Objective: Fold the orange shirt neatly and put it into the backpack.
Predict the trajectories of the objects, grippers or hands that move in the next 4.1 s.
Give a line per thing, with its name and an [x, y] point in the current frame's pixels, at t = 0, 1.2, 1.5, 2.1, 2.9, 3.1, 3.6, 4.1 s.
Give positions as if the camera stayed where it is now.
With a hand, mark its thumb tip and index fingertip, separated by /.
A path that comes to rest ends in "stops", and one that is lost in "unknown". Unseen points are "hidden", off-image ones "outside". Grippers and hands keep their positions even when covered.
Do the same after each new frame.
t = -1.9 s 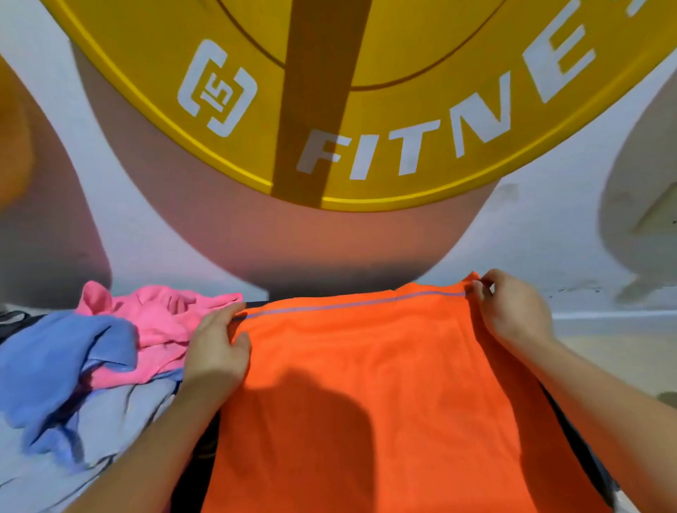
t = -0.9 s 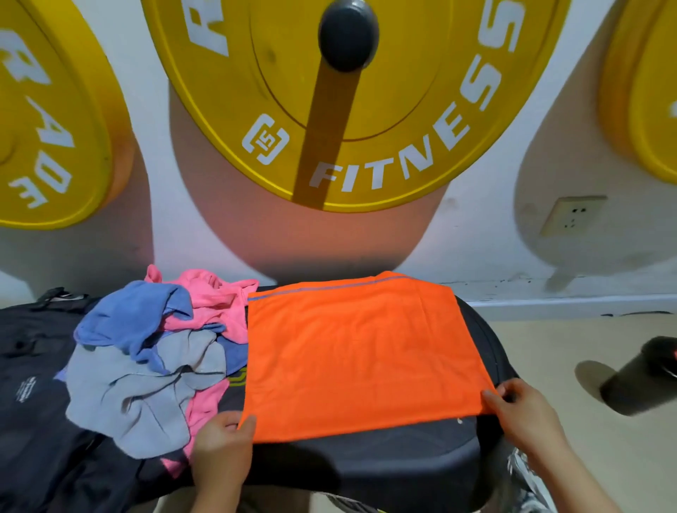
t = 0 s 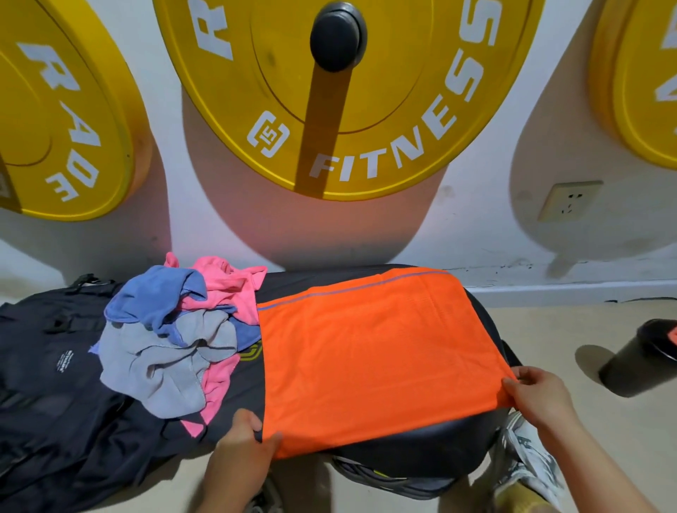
orange shirt: [376, 360] [386, 357] [392, 353] [364, 365] [397, 369] [399, 369] [407, 370] [406, 374]
left hand: [277, 432]/[254, 431] [270, 403]/[281, 356] [268, 368]/[294, 348] [235, 341]/[261, 334] [404, 299]/[404, 295] [410, 300]/[412, 301] [424, 299]/[427, 303] [425, 301]/[429, 301]
right hand: [508, 383]/[502, 382] [299, 401]/[283, 406] [307, 393]/[299, 405] [294, 421]/[287, 426] [469, 385]/[460, 387] [472, 392]/[468, 397] [476, 401]/[482, 413] [481, 404]/[485, 405]

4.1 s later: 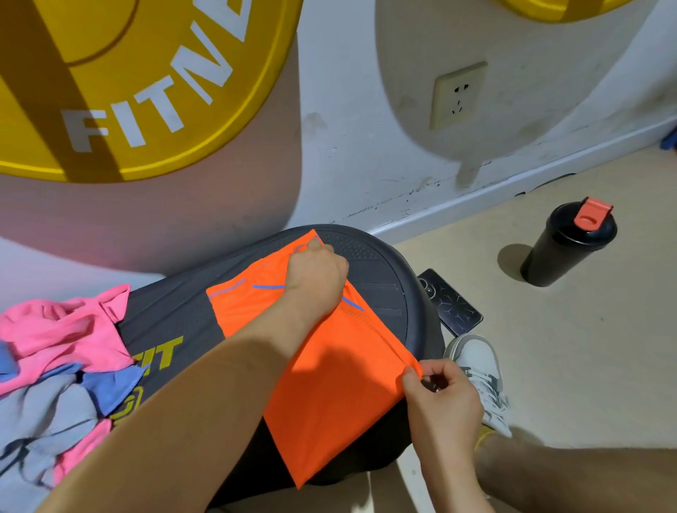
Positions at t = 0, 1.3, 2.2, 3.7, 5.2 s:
orange shirt: [323, 365] [246, 363] [241, 382] [256, 385] [224, 461]
left hand: [325, 270]/[332, 266] [268, 397]/[279, 383] [340, 347]/[337, 314] [156, 452]/[167, 438] outside
right hand: [407, 373]/[411, 376] [337, 335]/[332, 352] [339, 285]/[328, 268] outside/[203, 483] [311, 450]/[307, 465]

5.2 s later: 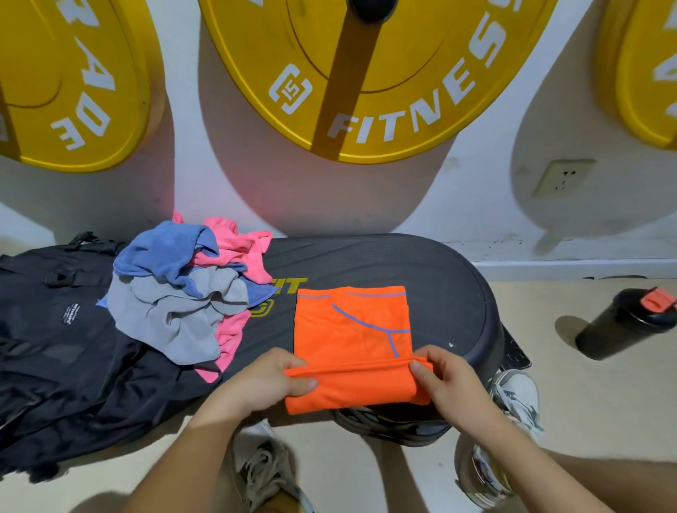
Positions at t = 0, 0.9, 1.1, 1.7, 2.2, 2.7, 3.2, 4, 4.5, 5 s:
orange shirt: [354, 347] [352, 325] [351, 326] [362, 324] [353, 323] [344, 324] [347, 322] [305, 336] [343, 321] [345, 325]
left hand: [319, 387]/[312, 393] [316, 292]/[307, 305] [314, 288]/[303, 298] [361, 322]/[355, 302] [342, 322]/[333, 304] [311, 334]/[291, 312] [319, 319]/[312, 322] [285, 350]/[272, 299] [340, 327]/[329, 275] [349, 335]/[349, 298]
right hand: [412, 364]/[409, 370] [389, 277]/[397, 290] [385, 277]/[393, 287] [383, 277]/[394, 284] [360, 323]/[373, 311] [359, 322]/[379, 306] [360, 324]/[378, 309] [303, 364]/[312, 354] [345, 316]/[329, 313] [361, 323]/[352, 319]

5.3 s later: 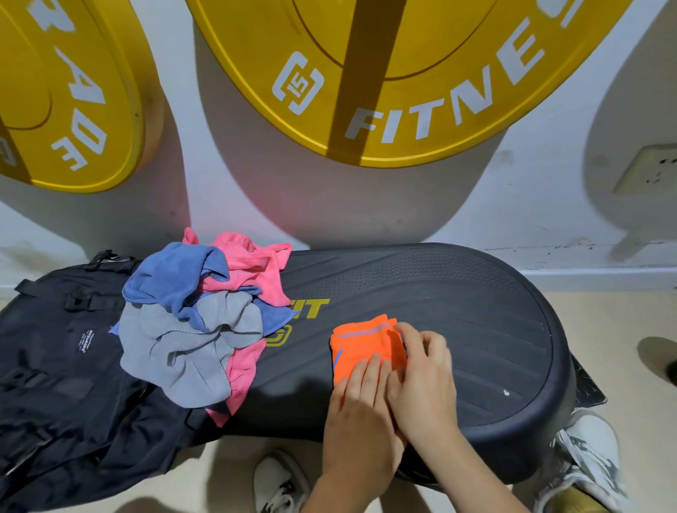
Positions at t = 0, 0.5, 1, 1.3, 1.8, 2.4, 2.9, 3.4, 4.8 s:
orange shirt: [367, 354] [371, 367] [368, 356] [373, 413] outside hidden [202, 327] [254, 274] [168, 306]
pink towel: [252, 267] [252, 267] [252, 267] [252, 267] [252, 267] [252, 267] [252, 267] [328, 231] [274, 227]
black backpack: [74, 381] [74, 381] [74, 381] [74, 381] [74, 381] [74, 381] [74, 381] [74, 381] [58, 350]
pile of blue, gray and pink cloths: [188, 325] [188, 325] [188, 325] [188, 325] [188, 325] [188, 325] [172, 328] [282, 336] [289, 287]
left hand: [399, 433]/[390, 379] [369, 429]/[384, 401] [366, 395]/[376, 375] [346, 356]/[359, 344] [339, 467]/[340, 425] outside [172, 293]/[137, 271] [288, 306]/[277, 285] outside
right hand: [393, 363]/[390, 327] [410, 384]/[385, 352] [408, 408]/[383, 361] [354, 365]/[358, 365] outside/[316, 450] outside [237, 299]/[207, 284] [269, 248]/[266, 243] [193, 289]/[189, 280]

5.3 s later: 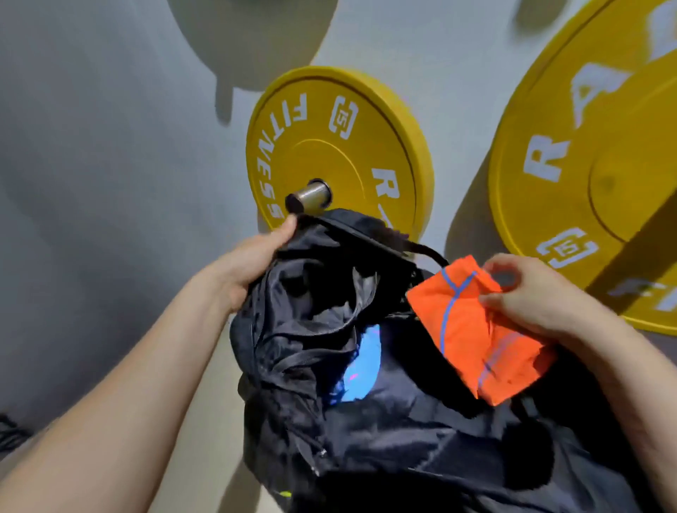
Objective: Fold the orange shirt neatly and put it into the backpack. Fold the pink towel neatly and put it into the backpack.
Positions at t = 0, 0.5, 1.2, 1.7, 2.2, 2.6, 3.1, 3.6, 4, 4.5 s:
orange shirt: [476, 333] [513, 379] [371, 392] [350, 402] hidden hidden hidden hidden hidden hidden
pink towel: [0, 0] [0, 0] [0, 0] [0, 0] [0, 0] [0, 0] [0, 0] [0, 0] [462, 351] [481, 356]
black backpack: [391, 381] [436, 448] [427, 411] [383, 400] [311, 404] [302, 401] [298, 401] [291, 407] stops
pile of blue, gray and pink cloths: [509, 421] [509, 421] [509, 421] [509, 421] [509, 421] [509, 421] [496, 440] [424, 420] [426, 414] [386, 387]
left hand: [303, 222]/[318, 248] [428, 384]/[378, 357] [322, 311]/[322, 329] [257, 292]/[254, 309] [285, 339]/[285, 332] [298, 360]/[292, 341] [365, 440]/[369, 392] [396, 448]/[402, 436] [462, 460]/[471, 412] [377, 380]/[386, 366]
right hand: [478, 299]/[477, 287] [526, 353]/[524, 340] [376, 381]/[385, 373] [458, 365]/[477, 347] [363, 371]/[380, 368] [347, 379]/[359, 390] [456, 394]/[474, 350] [432, 411]/[438, 385] [483, 383]/[477, 358] [523, 344]/[525, 343]

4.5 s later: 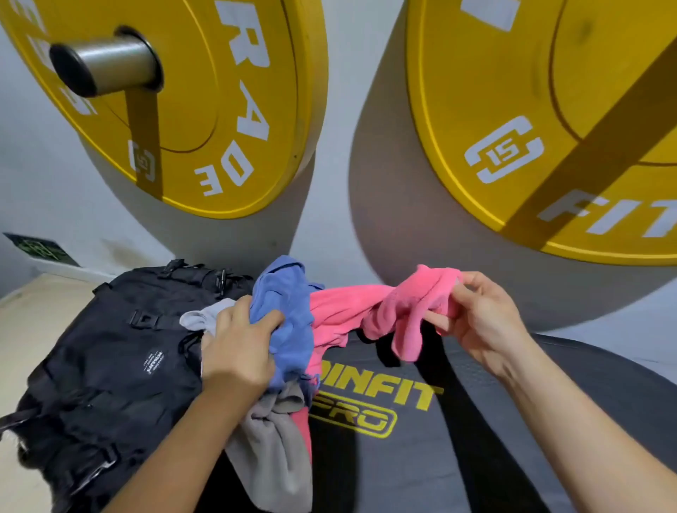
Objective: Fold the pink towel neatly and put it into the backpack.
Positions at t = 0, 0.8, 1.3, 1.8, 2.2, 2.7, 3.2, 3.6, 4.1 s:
pink towel: [391, 307] outside [430, 444] [562, 492] hidden hidden hidden hidden outside
pile of blue, gray and pink cloths: [270, 360] [271, 387] [263, 370] outside stops
left hand: [261, 349]/[273, 329] [332, 386]/[338, 353] [260, 405]/[274, 358] [415, 329]/[397, 288] unknown
right hand: [440, 285]/[442, 284] [474, 394]/[528, 425] [390, 366]/[400, 365] [520, 383]/[518, 379] outside unknown

